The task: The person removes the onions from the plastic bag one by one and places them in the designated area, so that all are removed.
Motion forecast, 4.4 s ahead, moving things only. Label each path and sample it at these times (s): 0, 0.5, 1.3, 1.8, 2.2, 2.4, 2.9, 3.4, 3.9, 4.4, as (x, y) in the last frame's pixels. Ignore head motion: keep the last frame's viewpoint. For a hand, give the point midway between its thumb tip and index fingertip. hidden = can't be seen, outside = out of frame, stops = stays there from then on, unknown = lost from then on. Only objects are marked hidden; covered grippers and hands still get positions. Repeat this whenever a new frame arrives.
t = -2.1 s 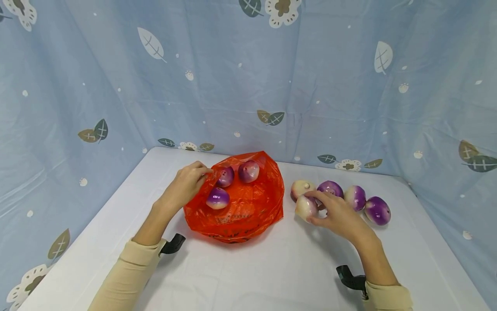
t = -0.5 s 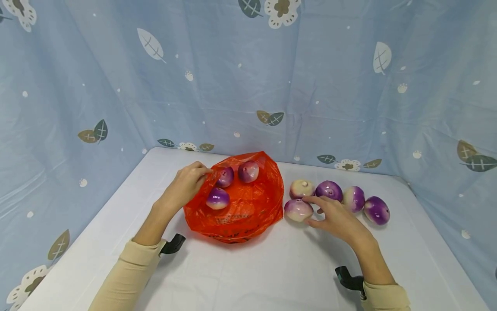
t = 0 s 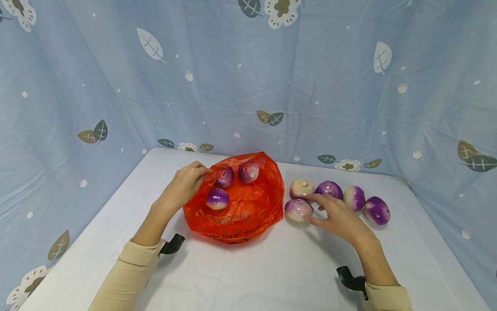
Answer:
right hand: (306, 210) (307, 205) (295, 203) (286, 204) (274, 202) (264, 202) (244, 205) (227, 207) (216, 203) (213, 203)

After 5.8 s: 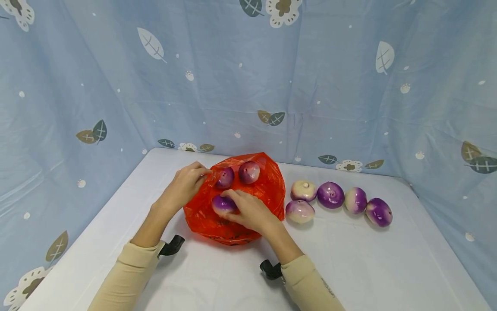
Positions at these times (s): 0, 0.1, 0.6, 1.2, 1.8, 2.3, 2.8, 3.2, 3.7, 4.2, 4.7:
purple and white onion: (224, 205) (225, 206) (235, 208) (242, 209) (251, 203) (265, 199) (283, 196) (292, 194) (304, 194) (318, 196) (326, 199)
right hand: (219, 208) (220, 209) (229, 211) (236, 212) (245, 205) (261, 200) (280, 199) (291, 197) (306, 197) (318, 199) (327, 201)

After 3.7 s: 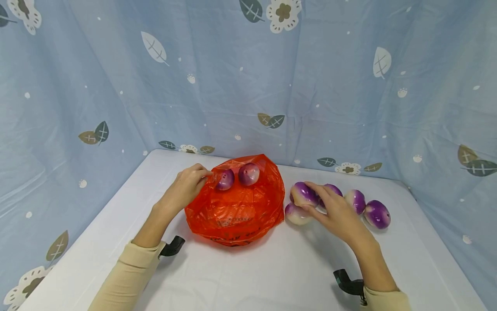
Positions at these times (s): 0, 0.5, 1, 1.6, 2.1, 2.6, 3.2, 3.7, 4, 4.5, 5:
purple and white onion: (304, 195) (317, 197) (325, 201) (330, 209) (329, 214) stops
right hand: (305, 198) (317, 200) (326, 202) (330, 210) (329, 215) (329, 217) (328, 217) (328, 217) (328, 217) (334, 217) (333, 216)

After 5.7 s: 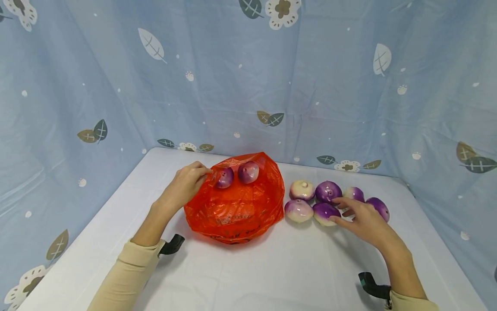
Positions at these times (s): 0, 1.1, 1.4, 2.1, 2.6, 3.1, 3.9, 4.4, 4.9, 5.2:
right hand: (332, 212) (323, 207) (316, 207) (290, 205) (274, 201) (267, 197) (249, 188) (249, 182) stops

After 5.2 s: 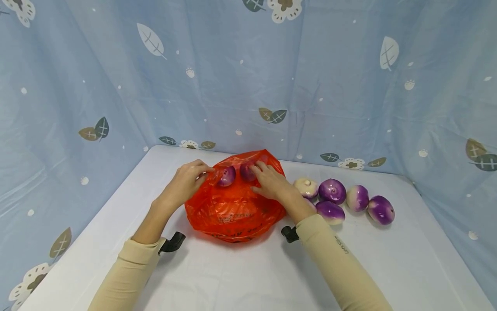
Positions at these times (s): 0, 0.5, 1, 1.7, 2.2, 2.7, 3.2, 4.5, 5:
purple and white onion: (250, 170) (250, 170) (250, 170) (250, 171) (246, 174) (245, 178) (244, 181) (250, 188) (252, 191)
right hand: (248, 178) (252, 178) (250, 176) (252, 177) (248, 177) (244, 178) (239, 181) (245, 188) (246, 191)

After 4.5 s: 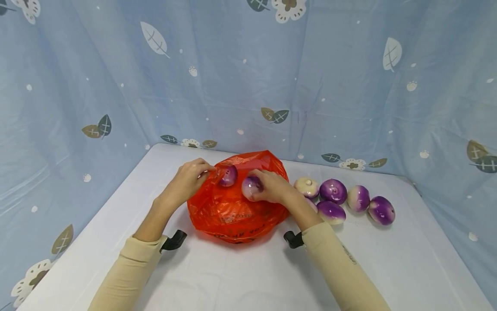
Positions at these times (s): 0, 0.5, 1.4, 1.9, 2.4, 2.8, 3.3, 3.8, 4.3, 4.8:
purple and white onion: (252, 187) (254, 190) (255, 187) (260, 188) (265, 189) (275, 189) (288, 190) (299, 190) (311, 191) (327, 193)
right hand: (246, 187) (248, 190) (249, 188) (254, 188) (261, 190) (272, 190) (286, 191) (298, 192) (313, 193) (329, 195)

